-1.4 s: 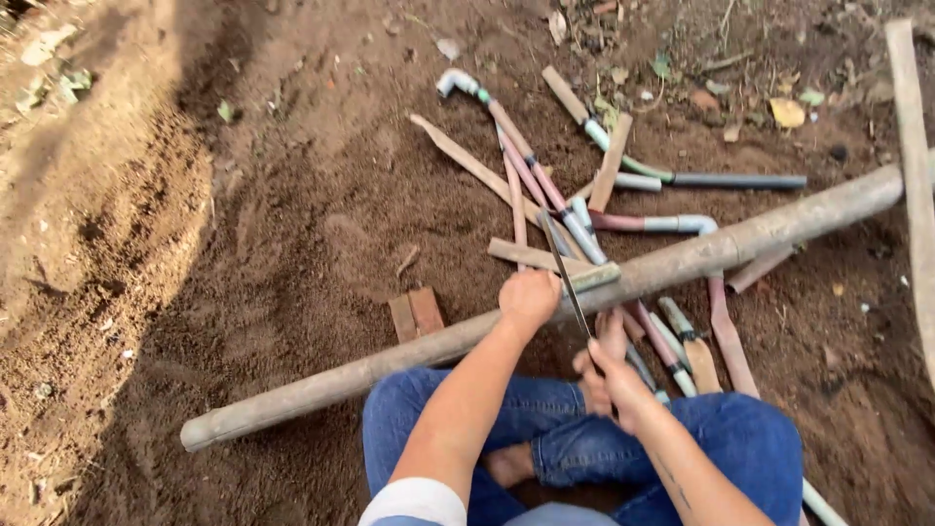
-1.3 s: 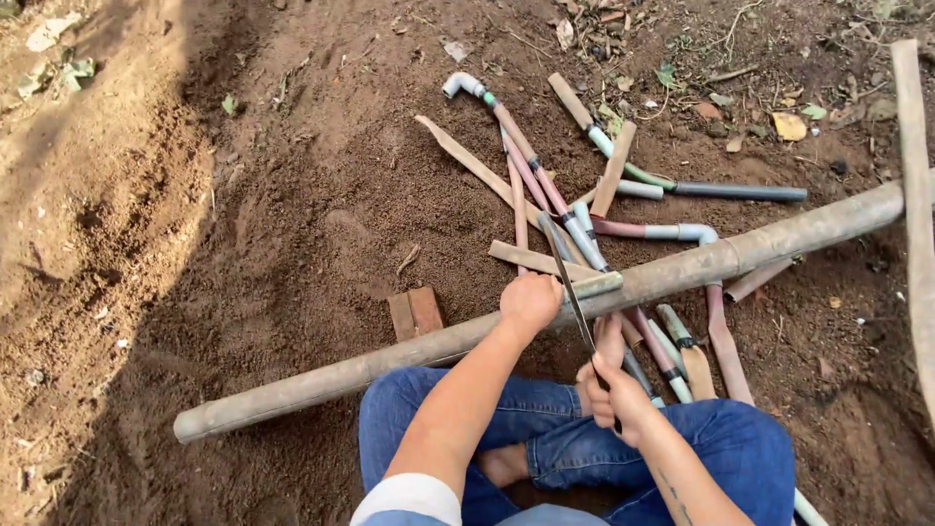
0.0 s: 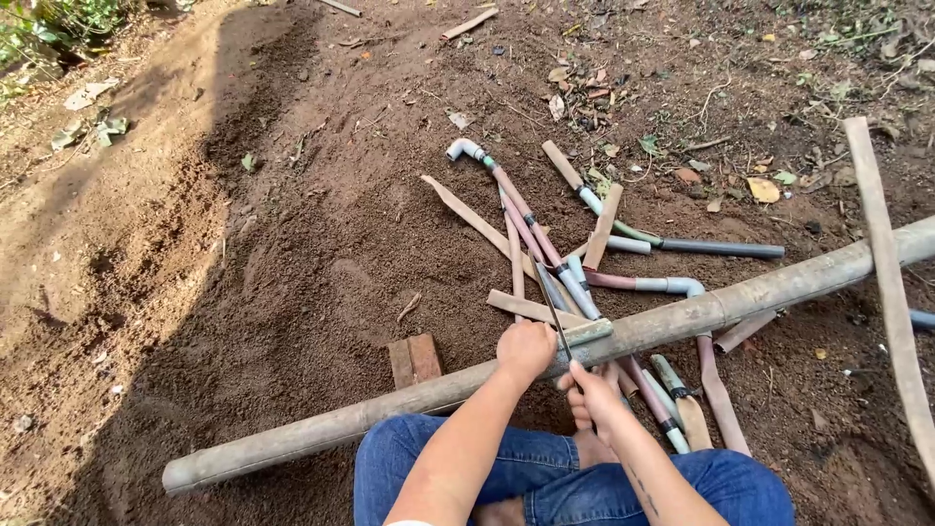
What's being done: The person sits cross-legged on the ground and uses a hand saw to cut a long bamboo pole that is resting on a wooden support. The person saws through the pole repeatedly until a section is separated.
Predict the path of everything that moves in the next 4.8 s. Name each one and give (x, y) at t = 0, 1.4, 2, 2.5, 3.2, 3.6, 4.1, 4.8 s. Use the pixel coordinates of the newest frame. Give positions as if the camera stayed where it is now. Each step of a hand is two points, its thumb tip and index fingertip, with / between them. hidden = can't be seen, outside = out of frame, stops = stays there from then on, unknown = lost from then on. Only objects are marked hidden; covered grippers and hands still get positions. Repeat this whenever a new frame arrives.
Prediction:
long-bladed hand saw: (558, 327) (563, 335) (563, 330) (560, 323) (570, 351) (622, 337) (618, 326) (615, 333)
right hand: (575, 361)/(566, 386) (582, 365)/(567, 390) (576, 358)/(561, 382) (577, 359)/(565, 384) (591, 402)/(571, 427) (626, 384)/(609, 398) (617, 390)/(603, 395) (616, 393)/(605, 398)

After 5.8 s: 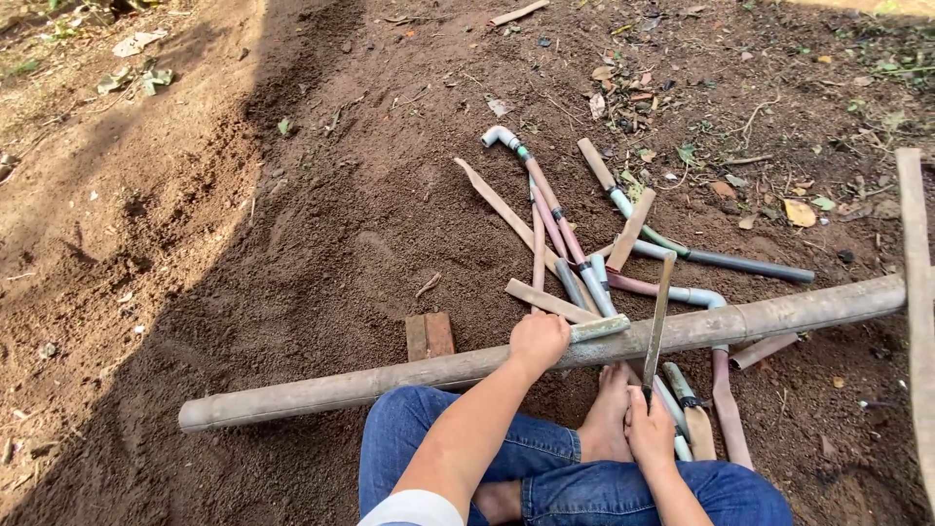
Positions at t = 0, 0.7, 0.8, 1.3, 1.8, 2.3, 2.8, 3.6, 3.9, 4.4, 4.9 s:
long-bladed hand saw: (656, 335) (575, 302) (574, 300) (577, 328) (577, 329) (577, 328) (573, 324) (576, 326) (571, 313) (570, 326) (578, 346)
right hand: (636, 392)/(627, 396) (584, 369)/(590, 326) (584, 368)/(588, 325) (595, 401)/(594, 354) (593, 408)/(593, 361) (595, 412)/(595, 363) (592, 400)/(590, 350) (593, 392)/(590, 345) (590, 377)/(586, 334) (588, 403)/(583, 355) (600, 422)/(594, 373)

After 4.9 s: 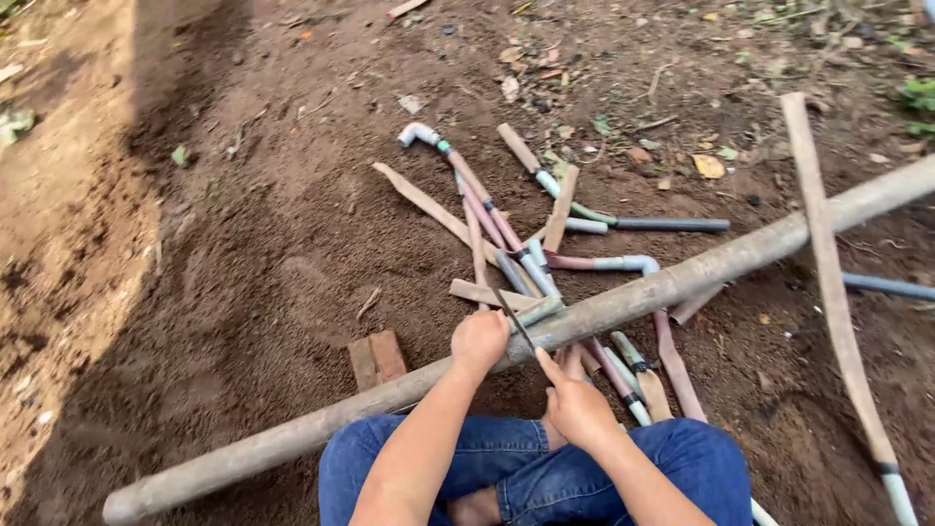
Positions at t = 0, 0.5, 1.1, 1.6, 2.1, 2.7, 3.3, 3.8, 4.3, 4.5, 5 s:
long-bladed hand saw: (522, 329) (528, 322) (528, 334) (520, 320) (510, 299) (525, 303) (544, 289) (528, 314) (545, 299) (557, 280) (557, 285)
left hand: (500, 316)/(495, 329) (508, 310)/(499, 325) (502, 316)/(494, 330) (510, 324)/(502, 333) (506, 311)/(499, 324) (504, 310)/(497, 322) (503, 331)/(501, 307) (511, 335)/(501, 317) (506, 339)/(501, 319) (507, 331)/(500, 318) (504, 311)/(496, 328)
right hand: (556, 397)/(542, 351) (555, 395)/(549, 354) (561, 403)/(549, 358) (545, 374)/(535, 335) (537, 357)/(529, 317) (549, 373)/(542, 326) (560, 376)/(563, 328) (555, 379)/(546, 335) (558, 374)/(555, 329) (567, 367)/(573, 325) (570, 381)/(576, 339)

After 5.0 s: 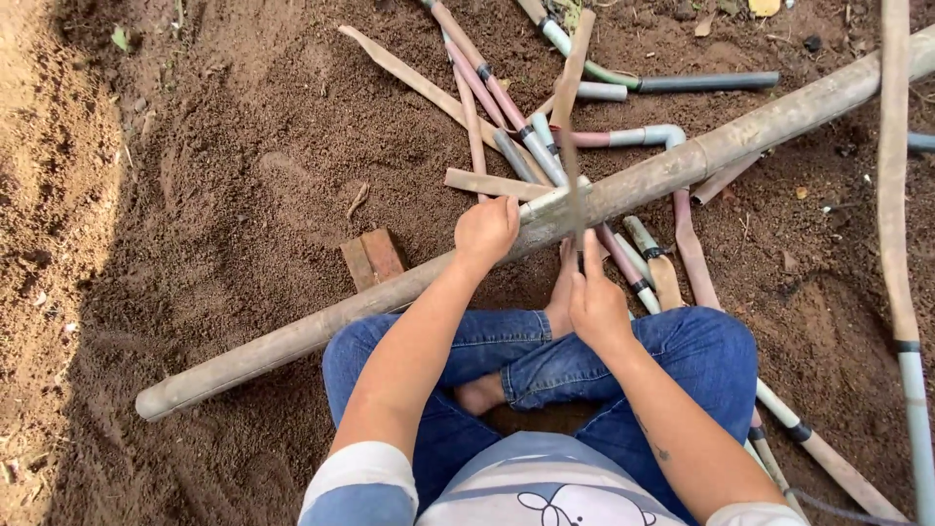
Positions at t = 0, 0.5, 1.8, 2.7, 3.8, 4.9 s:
long-bladed hand saw: (571, 168) (526, 195) (524, 204) (542, 226) (534, 215) (535, 216)
right hand: (581, 275)/(591, 229) (553, 270)/(549, 220) (556, 285)/(547, 227) (579, 311)/(570, 266) (567, 295)/(559, 248) (567, 297)/(564, 246)

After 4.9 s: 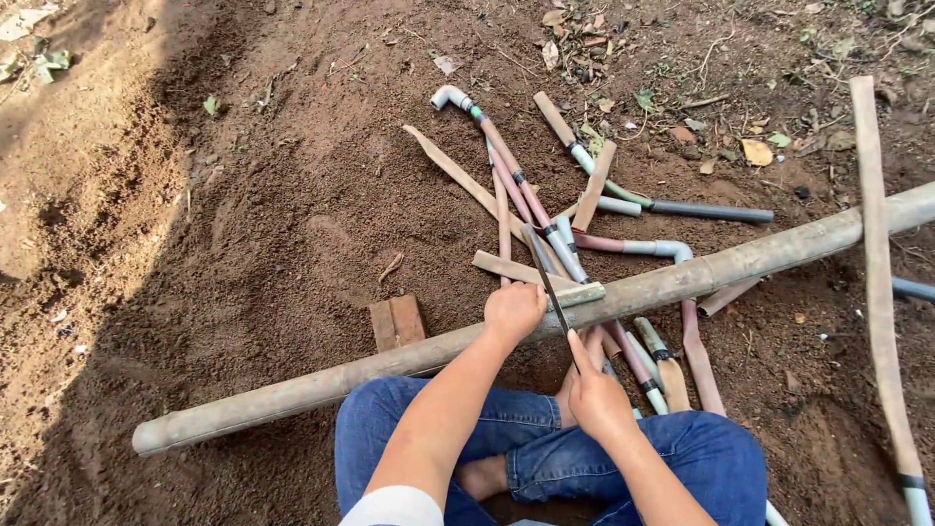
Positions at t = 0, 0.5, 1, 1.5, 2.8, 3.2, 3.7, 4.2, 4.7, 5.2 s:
long-bladed hand saw: (554, 300) (560, 314) (556, 298) (553, 300) (557, 293) (557, 297) (550, 273) stops
right hand: (577, 380)/(578, 331) (579, 393)/(580, 348) (574, 377)/(572, 332) (578, 379)/(573, 332) (578, 376)/(574, 328) (581, 379)/(575, 331) (567, 349)/(566, 303) (566, 344)/(565, 299) (565, 347)/(565, 305) (563, 351)/(563, 307)

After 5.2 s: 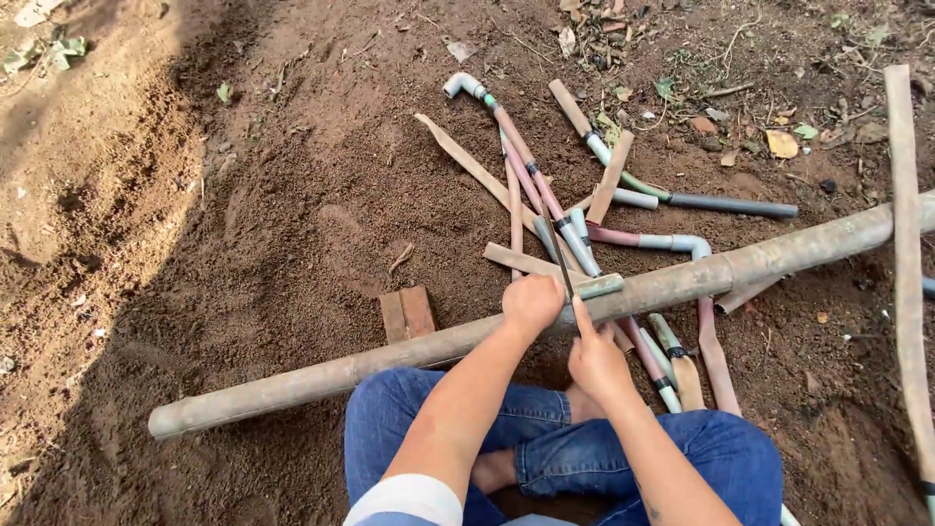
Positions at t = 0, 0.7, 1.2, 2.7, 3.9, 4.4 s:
long-bladed hand saw: (562, 264) (565, 283) (560, 274) (563, 286) (570, 295) (565, 301)
right hand: (578, 342)/(578, 298) (580, 356)/(581, 307) (577, 350)/(574, 300) (581, 365)/(580, 322) (581, 356)/(582, 318) (585, 353)/(579, 330)

